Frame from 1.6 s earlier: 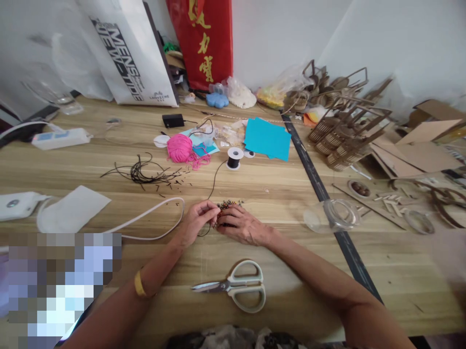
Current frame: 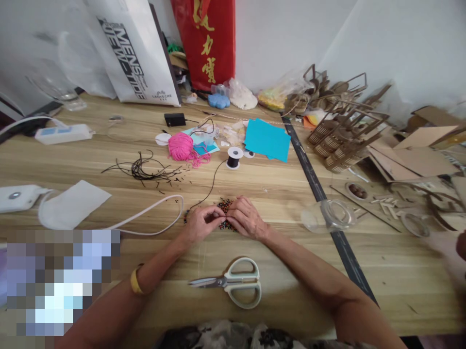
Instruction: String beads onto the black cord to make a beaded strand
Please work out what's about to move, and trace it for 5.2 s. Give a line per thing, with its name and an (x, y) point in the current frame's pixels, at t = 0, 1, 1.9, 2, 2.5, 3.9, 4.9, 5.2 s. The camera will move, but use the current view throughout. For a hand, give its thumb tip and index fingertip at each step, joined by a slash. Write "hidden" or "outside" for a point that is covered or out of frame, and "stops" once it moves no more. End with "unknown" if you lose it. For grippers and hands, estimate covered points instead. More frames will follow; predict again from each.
left hand: (225, 220)/(224, 220) (231, 237)/(226, 237) (230, 241)/(226, 242) (230, 241)/(227, 242) (232, 233)/(226, 232) (233, 210)/(229, 212) stops
right hand: (229, 220)/(226, 218) (257, 190)/(254, 194) (256, 226)/(254, 227) (257, 225)/(255, 225) (256, 222)/(255, 224) (237, 213)/(234, 212) stops

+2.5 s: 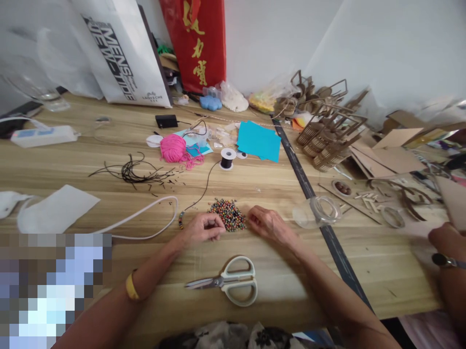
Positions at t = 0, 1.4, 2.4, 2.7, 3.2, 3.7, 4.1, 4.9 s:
left hand: (227, 232)/(221, 232) (227, 209)/(224, 212) (227, 213)/(224, 214) stops
right hand: (250, 221)/(249, 223) (232, 213)/(229, 212) stops

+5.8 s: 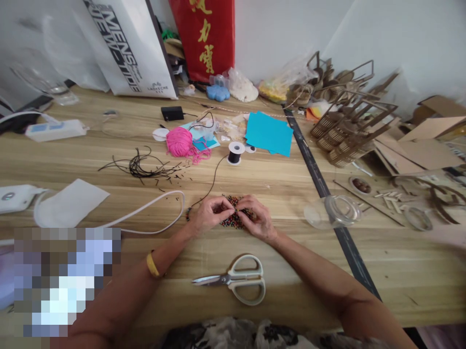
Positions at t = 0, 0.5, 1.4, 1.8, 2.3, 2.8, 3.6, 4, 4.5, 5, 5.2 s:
black cord: (205, 197) (204, 197) (205, 197) (205, 195) (206, 195) (206, 195) (205, 196) (212, 187) (209, 193) (204, 198) (204, 198)
left hand: (234, 212)/(231, 213) (234, 212)/(231, 213) (234, 212)/(233, 213) (234, 212)/(234, 212) (234, 213)/(232, 212) (233, 213)/(232, 213) (234, 213)/(233, 214) (227, 200)/(228, 201) (232, 208)/(231, 217) (231, 219)/(228, 218) (231, 222)/(227, 220)
right hand: (239, 213)/(236, 211) (239, 214)/(237, 211) (238, 215)/(235, 212) (238, 213)/(236, 211) (238, 213)/(236, 211) (238, 214)/(235, 211) (238, 215)/(237, 214) (234, 222)/(232, 222) (234, 221)/(231, 220) stops

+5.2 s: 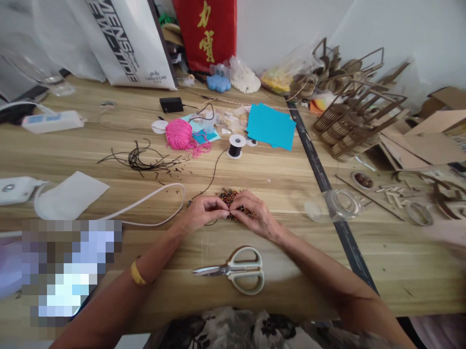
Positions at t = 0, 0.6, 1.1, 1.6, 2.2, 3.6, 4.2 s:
left hand: (231, 215)/(227, 213) (222, 206)/(217, 208) (221, 206)/(217, 207) (221, 208)/(218, 210) (221, 208)/(218, 210) (227, 211)/(226, 213) (227, 212)/(226, 214)

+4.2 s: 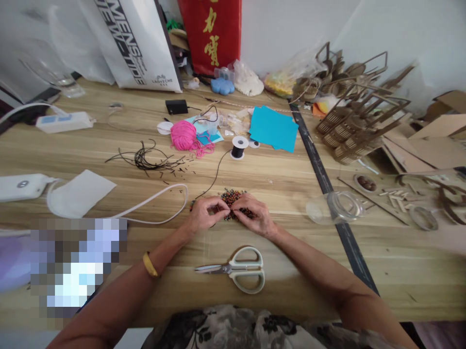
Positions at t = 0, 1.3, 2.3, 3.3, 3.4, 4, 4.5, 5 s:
left hand: (229, 212)/(228, 213) (229, 213)/(230, 214) (231, 214)/(230, 216) (231, 213)/(230, 215) (231, 213)/(230, 215) (231, 213)/(230, 214) (219, 198)/(219, 204) (230, 216)/(229, 214)

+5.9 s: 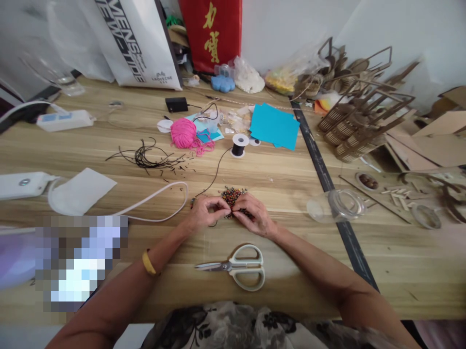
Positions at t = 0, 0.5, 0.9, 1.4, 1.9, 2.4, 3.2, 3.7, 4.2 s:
left hand: (230, 212)/(229, 213) (226, 204)/(223, 206) (226, 203)/(223, 204) (225, 203)/(223, 204) (229, 209)/(227, 211) stops
right hand: (235, 215)/(232, 213) (227, 220)/(224, 221) (229, 220)/(226, 217) (227, 220)/(224, 219) (233, 213)/(231, 211) stops

